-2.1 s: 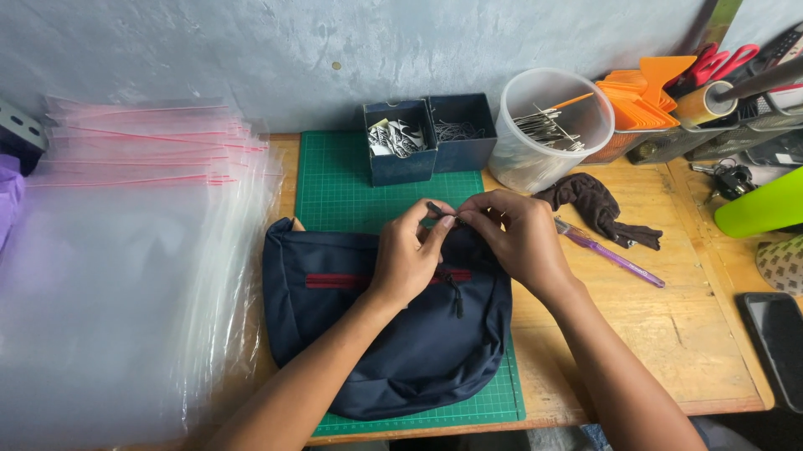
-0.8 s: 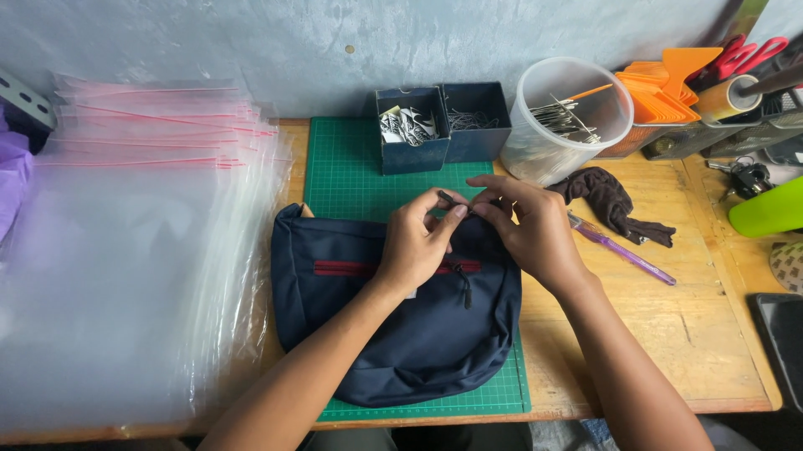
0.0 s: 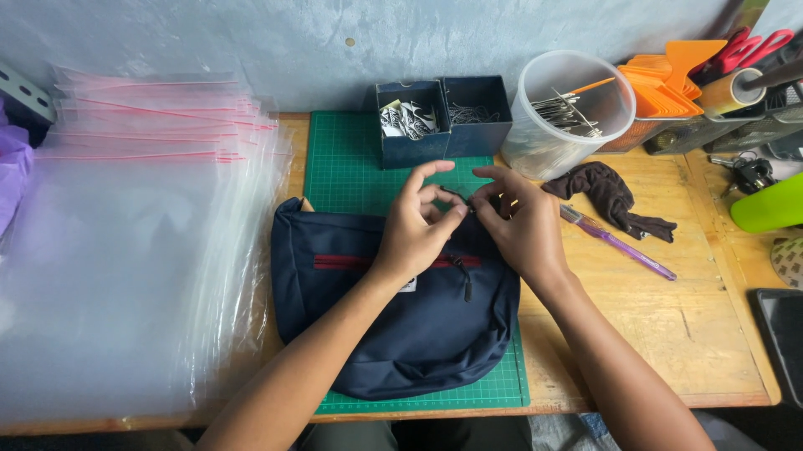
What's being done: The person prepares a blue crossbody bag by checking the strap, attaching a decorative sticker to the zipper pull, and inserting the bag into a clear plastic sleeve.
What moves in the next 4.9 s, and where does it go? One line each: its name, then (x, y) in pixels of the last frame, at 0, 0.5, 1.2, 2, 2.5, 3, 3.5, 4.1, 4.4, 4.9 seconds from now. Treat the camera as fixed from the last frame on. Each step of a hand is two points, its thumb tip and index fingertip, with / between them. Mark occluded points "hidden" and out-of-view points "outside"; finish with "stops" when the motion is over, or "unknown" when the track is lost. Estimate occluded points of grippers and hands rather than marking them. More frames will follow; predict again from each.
skull and crossbones sticker tag: hidden hidden hidden hidden hidden hidden hidden (584, 110) (606, 95) (523, 172)
left hand: (459, 211)/(451, 167) (451, 205)/(443, 171) (469, 207)/(461, 176) (477, 196)/(479, 197) (477, 198)/(478, 198) (476, 196)/(481, 192) (479, 207)/(483, 203) (482, 209)/(485, 202) (482, 205)/(484, 202) (478, 199)/(480, 194)
right hand: (479, 203)/(475, 175) (472, 198)/(472, 178) (470, 199)/(469, 194) (539, 161)/(543, 159) (491, 198)/(494, 194) (479, 191)/(483, 195) (587, 124)/(589, 128) (587, 124)/(583, 142) (598, 124)/(607, 110) (534, 172)/(550, 124)

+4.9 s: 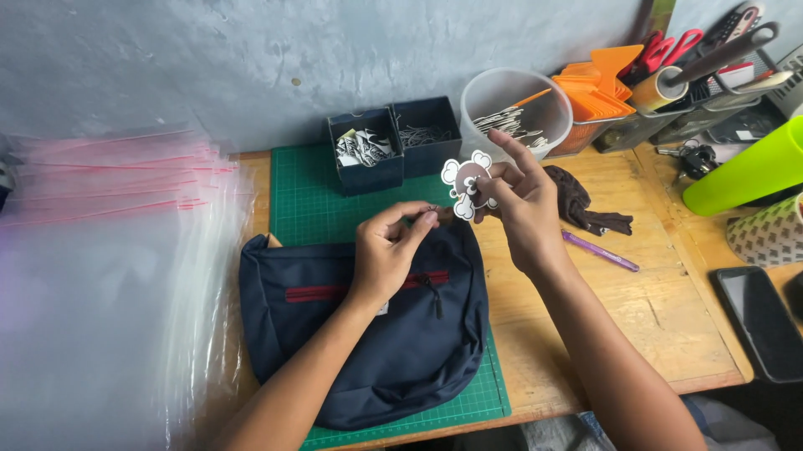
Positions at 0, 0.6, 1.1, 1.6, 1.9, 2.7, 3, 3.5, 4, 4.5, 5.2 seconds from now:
skull and crossbones sticker tag: (472, 184) (455, 200) (457, 204) (455, 206) (448, 212) (441, 244) (438, 245) (442, 245) (444, 242) (447, 243) (432, 260)
right hand: (481, 183)/(490, 137) (462, 194)/(459, 165) (458, 194)/(463, 176) (462, 196)/(473, 176) (456, 204)/(468, 181) (449, 245)/(451, 212) (426, 224)/(430, 221) (432, 221)/(432, 219) (427, 217)/(423, 208) (449, 198)/(449, 196) (433, 210)/(437, 206)

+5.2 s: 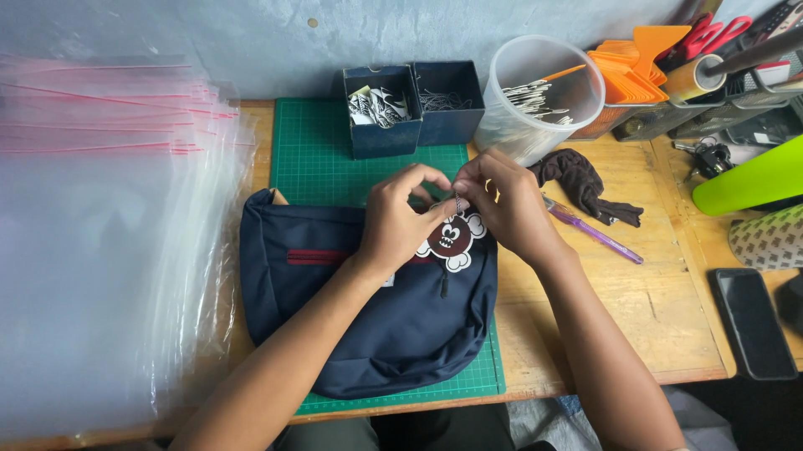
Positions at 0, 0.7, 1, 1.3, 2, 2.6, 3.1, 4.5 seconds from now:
skull and crossbones sticker tag: (450, 237) (446, 232) (436, 221) (436, 219) (433, 215) (439, 218) (438, 211) (435, 210)
left hand: (459, 203)/(453, 186) (444, 203)/(442, 202) (443, 200)/(448, 199) (443, 200)/(450, 199) (443, 196)/(449, 196) (439, 193)/(437, 192) (443, 195)/(445, 194) (439, 195)/(447, 192)
right hand: (456, 184)/(461, 180) (458, 194)/(458, 191) (447, 199)/(449, 191) (449, 203)/(445, 195) (446, 199)/(445, 194) (454, 191)/(453, 186) (444, 200)/(446, 193) (444, 199)/(445, 173)

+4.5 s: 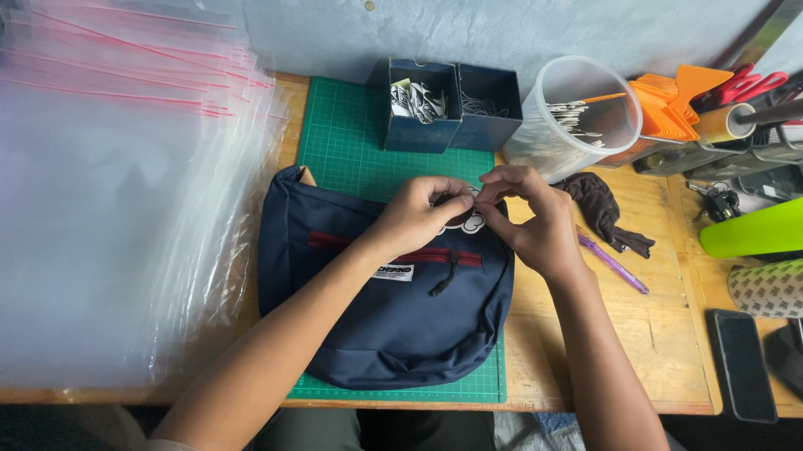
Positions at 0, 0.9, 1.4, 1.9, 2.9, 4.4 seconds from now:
right hand: (476, 207)/(484, 181) (480, 204)/(482, 199) stops

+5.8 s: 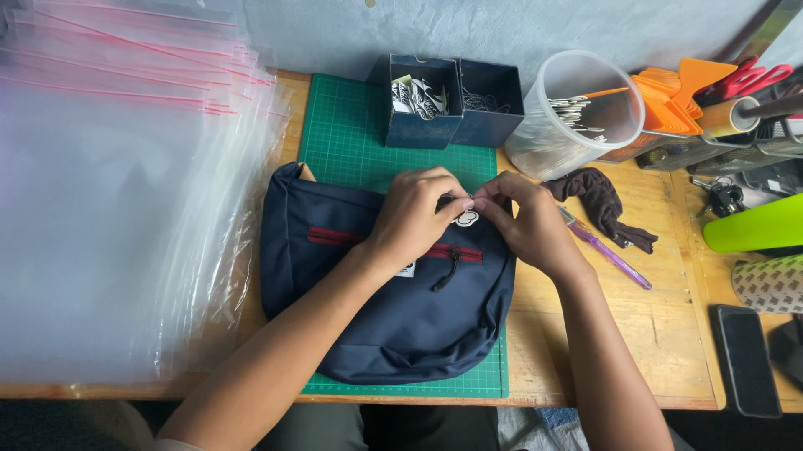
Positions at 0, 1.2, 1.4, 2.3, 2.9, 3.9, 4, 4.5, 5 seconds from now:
navy blue crossbody bag: (386, 278) (391, 283) (394, 279) (412, 273) (428, 276) (432, 285) stops
skull and crossbones sticker tag: (462, 212) (454, 209) (467, 195) (541, 253) stops
clear plastic zip sleeve: (98, 225) (98, 225) (98, 225) (98, 225) (98, 225) (250, 197) (321, 198) (306, 196) (314, 166)
left hand: (467, 203)/(468, 200) (443, 183)/(441, 190) (430, 169)/(444, 166) (442, 199)/(440, 188) (389, 242)/(374, 186) (315, 226)/(316, 230) (352, 270)/(353, 271) (420, 202)/(377, 211) (233, 130)/(249, 148)
right hand: (475, 207)/(476, 199) (456, 229)/(468, 203) (487, 202)/(487, 195) (433, 226)/(449, 175) (442, 231)/(459, 189) (431, 175)/(382, 193) (429, 172)/(398, 193) (394, 206)/(394, 225) (421, 198)/(415, 218)

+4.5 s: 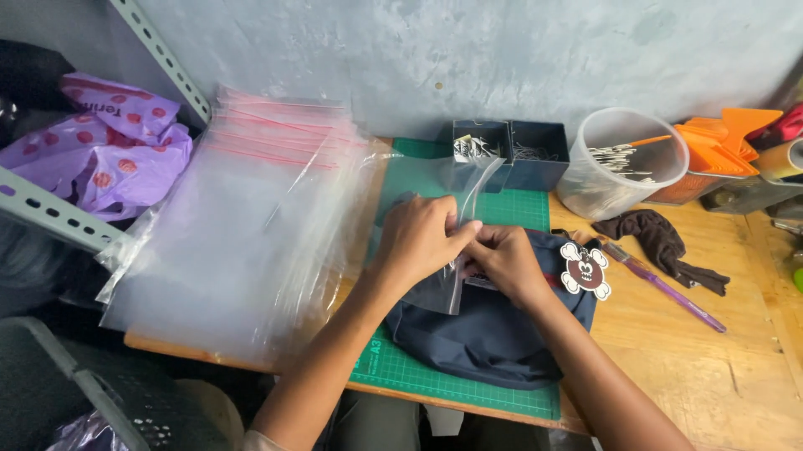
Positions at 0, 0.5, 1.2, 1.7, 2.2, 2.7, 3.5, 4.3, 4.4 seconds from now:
navy blue crossbody bag: (487, 298) (487, 298) (487, 298) (487, 298) (487, 298) (487, 298) (499, 312) (501, 307) (495, 303)
skull and crossbones sticker tag: (585, 271) (585, 271) (585, 271) (585, 271) (585, 271) (585, 271) hidden (618, 281) (614, 281)
clear plastic zip sleeve: (389, 225) (397, 203) (394, 210) (429, 207) (437, 218) (407, 221) (367, 199) (365, 227) (364, 229)
left hand: (477, 226)/(443, 233) (350, 172)/(358, 183) (433, 214)/(441, 217) (457, 232)/(491, 240) (406, 203)/(372, 178) (380, 162)/(369, 137) (382, 178)/(405, 183) (390, 280)/(441, 232) (386, 293)/(440, 244)
right hand: (458, 233)/(457, 250) (480, 227)/(475, 245) (478, 235)/(485, 228) (492, 219)/(512, 182) (529, 189)/(538, 200) (486, 214)/(486, 222) (490, 260)/(490, 254) (488, 249)/(489, 223) (486, 244)/(484, 204)

